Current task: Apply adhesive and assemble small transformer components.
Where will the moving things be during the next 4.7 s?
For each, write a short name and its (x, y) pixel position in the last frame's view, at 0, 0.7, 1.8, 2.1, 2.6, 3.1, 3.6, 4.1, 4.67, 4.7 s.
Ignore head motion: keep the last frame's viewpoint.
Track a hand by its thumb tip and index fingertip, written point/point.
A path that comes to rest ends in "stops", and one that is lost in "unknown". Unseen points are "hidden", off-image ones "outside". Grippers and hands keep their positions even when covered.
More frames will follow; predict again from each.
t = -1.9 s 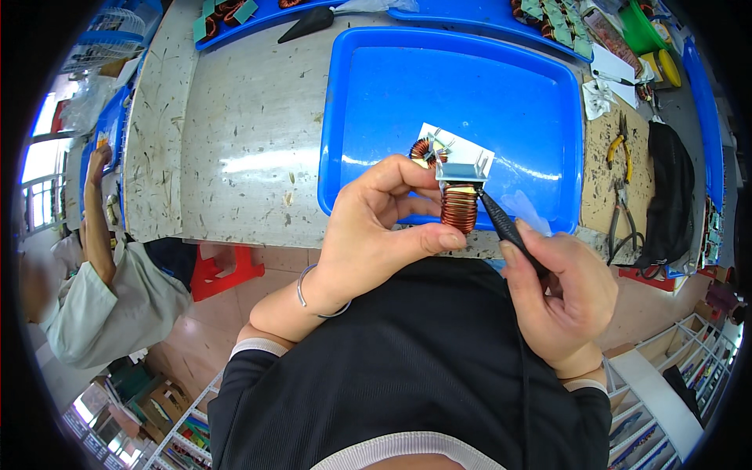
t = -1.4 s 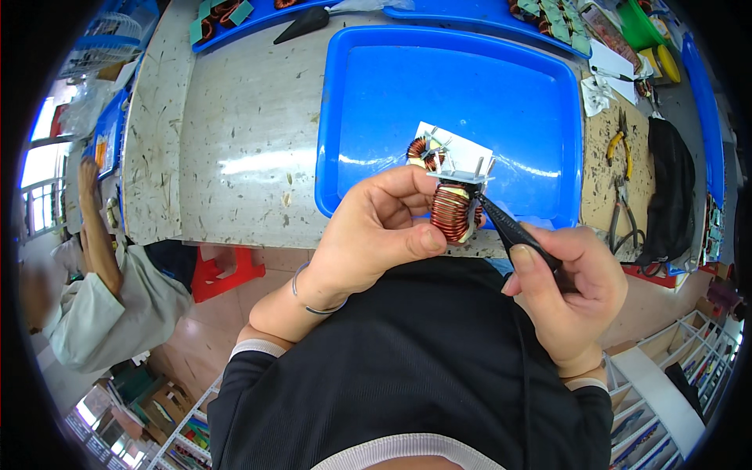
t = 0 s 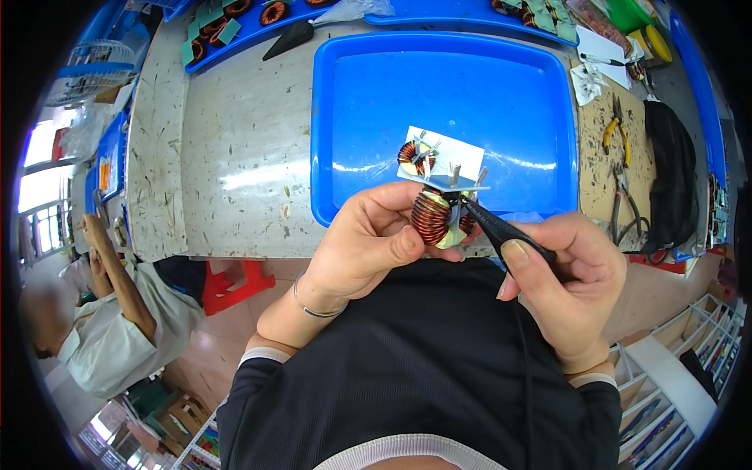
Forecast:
left hand: (417, 244)/(453, 190) (416, 242)/(445, 190) (416, 242)/(443, 189) (426, 237)/(442, 192) (419, 252)/(450, 186) (419, 247)/(453, 185) (423, 243)/(452, 186) (408, 230)/(465, 216) (413, 208)/(457, 197) (414, 208)/(455, 195)

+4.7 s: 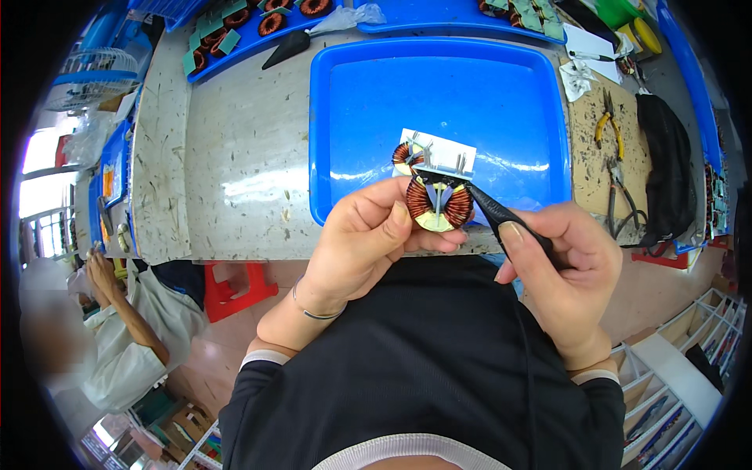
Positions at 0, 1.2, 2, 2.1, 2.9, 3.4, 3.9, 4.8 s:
left hand: (404, 202)/(444, 190) (404, 203)/(418, 196) (404, 201)/(430, 196) (407, 200)/(430, 196) (409, 203)/(433, 175) (435, 223)/(440, 182) (436, 229)/(415, 189) (427, 226)/(435, 180)

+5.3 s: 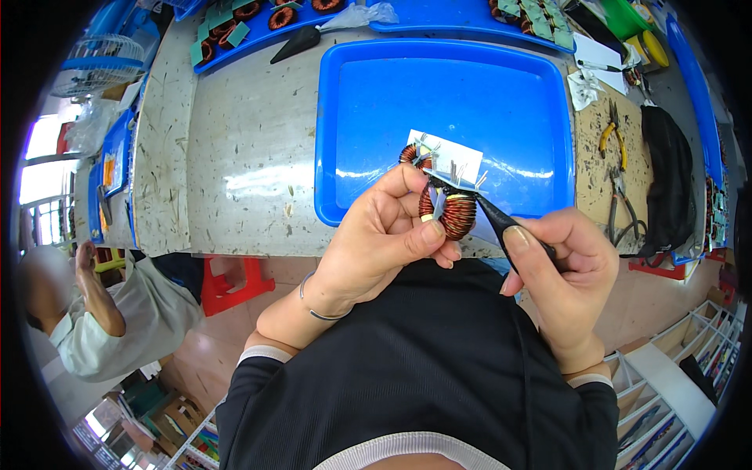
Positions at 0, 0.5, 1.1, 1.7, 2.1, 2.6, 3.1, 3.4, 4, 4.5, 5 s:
large copper-wound toroidal coil with base plate: (449, 206) (452, 210) (460, 209) (461, 212) (460, 215) (460, 217) (465, 217) (464, 216) (462, 213) (465, 218) (467, 218)
black adhesive piping bag: (508, 229) (506, 231) (513, 231) (515, 231) (516, 233) (515, 238) (516, 237) (513, 237) (511, 238) (513, 239) (524, 234)
left hand: (438, 226)/(444, 176) (447, 238)/(451, 192) (450, 225)/(458, 204) (454, 231)/(458, 202) (453, 235)/(458, 208) (442, 238)/(463, 202) (444, 230)/(467, 202) (442, 231)/(467, 206) (449, 233)/(446, 205) (444, 230)/(473, 197) (443, 236)/(468, 206)
right hand: (516, 242)/(518, 232) (514, 244)/(516, 234) (521, 246)/(525, 235) (523, 245)/(529, 233) (526, 247)/(528, 236) (521, 251)/(524, 241) (523, 253)/(528, 238) (523, 254)/(524, 241) (515, 257)/(522, 238) (524, 255)/(525, 237) (535, 248)/(537, 238)

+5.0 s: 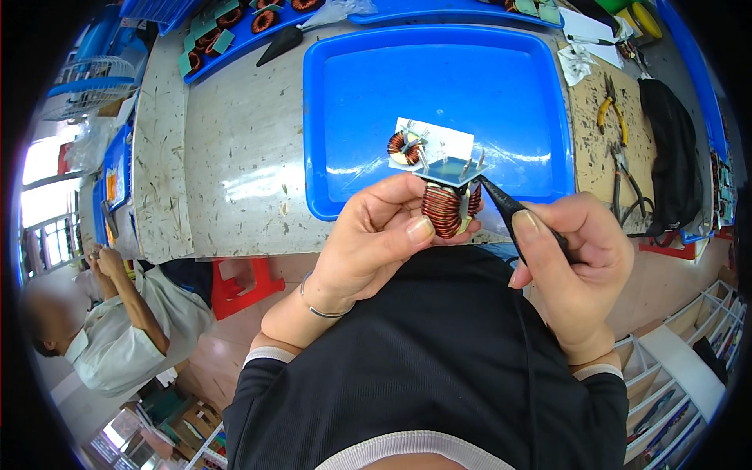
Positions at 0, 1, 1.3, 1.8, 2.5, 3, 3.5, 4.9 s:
black adhesive piping bag: (513, 214) (518, 222) (516, 222) (512, 223) (506, 228) (511, 221) (515, 219) (516, 226)
left hand: (426, 221)/(454, 189) (417, 217)/(468, 195) (428, 222)/(465, 190) stops
right hand: (527, 229)/(529, 217) (532, 240)/(534, 226) (530, 241)/(530, 226) (527, 241)/(526, 225) (521, 245)/(517, 229) (522, 235)/(525, 224) (524, 233)/(526, 223) (525, 244)/(527, 231)

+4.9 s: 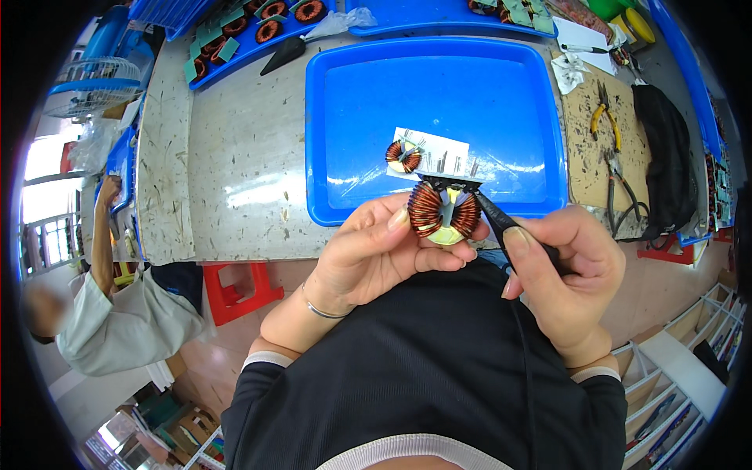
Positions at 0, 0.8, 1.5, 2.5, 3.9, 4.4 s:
large copper-wound toroidal coil with base plate: (445, 209) (445, 205) (443, 205) hidden (433, 189) (433, 192)
black adhesive piping bag: (506, 228) (504, 225) (490, 228) (492, 231) (486, 241) (483, 241)
left hand: (400, 213)/(456, 194) (413, 212)/(452, 189) (420, 226)/(452, 186) unknown
right hand: (515, 244)/(516, 232) (517, 236)/(519, 226) (505, 242)/(507, 233) (503, 246)/(506, 235) (496, 255)/(501, 241) (493, 254)/(495, 243)

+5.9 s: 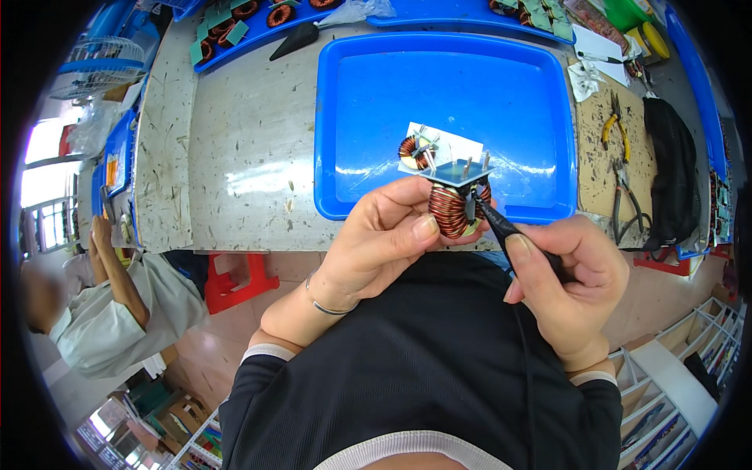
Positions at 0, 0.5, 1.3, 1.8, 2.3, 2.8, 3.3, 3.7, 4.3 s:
large copper-wound toroidal coil with base plate: hidden (460, 198) (467, 202) (468, 210) (483, 192) (456, 175) (452, 176) (446, 184) (450, 187)
black adhesive piping bag: (506, 233) (507, 232) (529, 118) (521, 136) (526, 125) (690, 169) (550, 210) (501, 211) (501, 212)
right hand: (517, 248)/(520, 236) (516, 247)/(523, 235) (553, 154)/(536, 142) (532, 177)/(518, 168) (521, 171)/(526, 170) (699, 200)/(692, 156) (550, 223)/(558, 211) (507, 223)/(514, 210) (507, 210)/(516, 210)

